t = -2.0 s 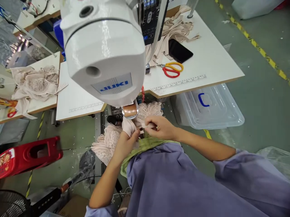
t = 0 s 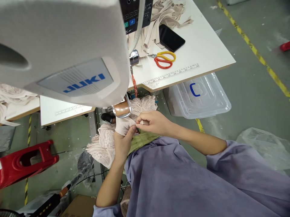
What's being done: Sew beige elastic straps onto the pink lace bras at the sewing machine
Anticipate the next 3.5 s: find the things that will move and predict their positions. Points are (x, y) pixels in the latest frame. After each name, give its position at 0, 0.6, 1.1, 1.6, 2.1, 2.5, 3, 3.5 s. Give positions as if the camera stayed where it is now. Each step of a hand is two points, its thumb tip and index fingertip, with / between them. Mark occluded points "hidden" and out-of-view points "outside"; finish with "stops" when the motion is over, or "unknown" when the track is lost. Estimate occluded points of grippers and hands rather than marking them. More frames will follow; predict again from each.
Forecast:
pink lace bra: (127, 125) (125, 125) (129, 125) (129, 124) (129, 125) (129, 130) (114, 117) (113, 115)
left hand: (135, 125)/(135, 127) (132, 126)/(132, 127) (138, 128)/(137, 132) (140, 127)/(136, 131) (137, 122)/(134, 122) (99, 153)/(105, 122) (123, 127)/(123, 115) (125, 122)/(124, 106)
right hand: (139, 125)/(139, 127) (140, 123)/(136, 123) (142, 126)/(139, 124) (140, 127)/(139, 129) (138, 124)/(137, 125) (130, 126)/(127, 126) (122, 109)/(123, 110) (128, 103)/(125, 107)

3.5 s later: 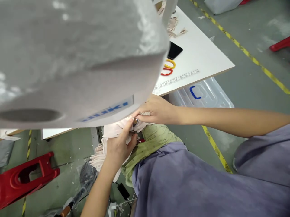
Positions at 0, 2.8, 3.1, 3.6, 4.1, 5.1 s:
pink lace bra: (121, 128) (135, 125) (137, 122) (129, 128) (154, 146) (135, 136)
left hand: (134, 134)/(133, 118) (133, 129)/(126, 115) (135, 128)/(129, 114) (150, 136)/(127, 126) (152, 149)/(151, 144) (137, 135)/(141, 142)
right hand: (137, 115)/(134, 119) (125, 101)/(119, 96) (126, 99)/(125, 95) (143, 120)/(140, 113) (154, 157)/(158, 162) (140, 135)/(138, 135)

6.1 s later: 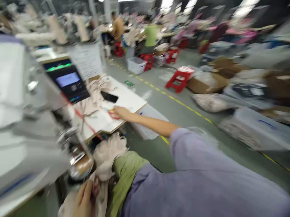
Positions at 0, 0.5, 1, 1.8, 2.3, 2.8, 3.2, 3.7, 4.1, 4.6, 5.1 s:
pink lace bra: (101, 176) (95, 184) (92, 186) (90, 188) (90, 185) (102, 172) (89, 190) (84, 177) (82, 177) (84, 176) (83, 175)
red and yellow scissors: (112, 113) (119, 172) (123, 169) (111, 179) (110, 130) (107, 125) (106, 121) (103, 116) stops
right hand: (116, 116)/(117, 113) (118, 181)/(112, 174) (122, 176)/(116, 170) (113, 184)/(107, 179) (105, 146)/(105, 137) (101, 160)/(107, 159) (91, 180)/(95, 186) (83, 153)/(82, 153) (79, 151)/(80, 151) unknown

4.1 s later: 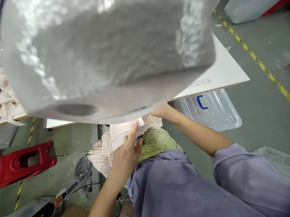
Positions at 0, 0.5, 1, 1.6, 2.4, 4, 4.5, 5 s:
pink lace bra: (131, 128) (132, 128) (132, 127) (133, 128) (132, 124) (143, 140) (161, 145) (156, 123)
left hand: (138, 140)/(135, 123) (135, 136)/(132, 122) (135, 136)/(132, 121) (136, 139)/(129, 122) (143, 137)/(131, 118) (147, 150)/(148, 153) (141, 145)/(141, 139) (134, 138)/(133, 131)

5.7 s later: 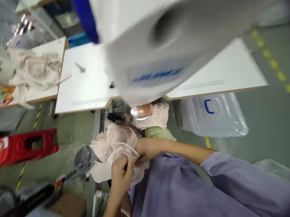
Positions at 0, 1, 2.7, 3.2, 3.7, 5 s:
pink lace bra: (120, 157) (196, 139) (155, 120) (153, 125) (156, 123) (158, 119)
beige elastic strap: hidden (208, 15) hidden hidden hidden (150, 100)
left hand: (124, 154)/(124, 163) (173, 126)/(166, 135) (147, 115)/(150, 109) (146, 109)/(148, 108) (146, 109)/(149, 108) (142, 113)/(145, 109)
right hand: (135, 166)/(134, 158) (197, 25)/(197, 24) unknown

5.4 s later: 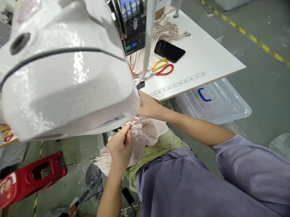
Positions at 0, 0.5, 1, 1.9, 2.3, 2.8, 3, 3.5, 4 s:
pink lace bra: (142, 135) (141, 136) (142, 132) (142, 131) (144, 132) (183, 145) (162, 136) (154, 132) (150, 135)
beige elastic strap: hidden hidden hidden (132, 112) (132, 112) (153, 106) (163, 110) (183, 119) (152, 142)
left hand: (128, 132)/(129, 125) (125, 129)/(127, 122) (125, 129)/(125, 125) (124, 125)/(120, 126) (126, 123)/(122, 125) (165, 150)/(163, 151) (146, 149)/(144, 152) (124, 136)/(123, 134) (147, 146)/(148, 140)

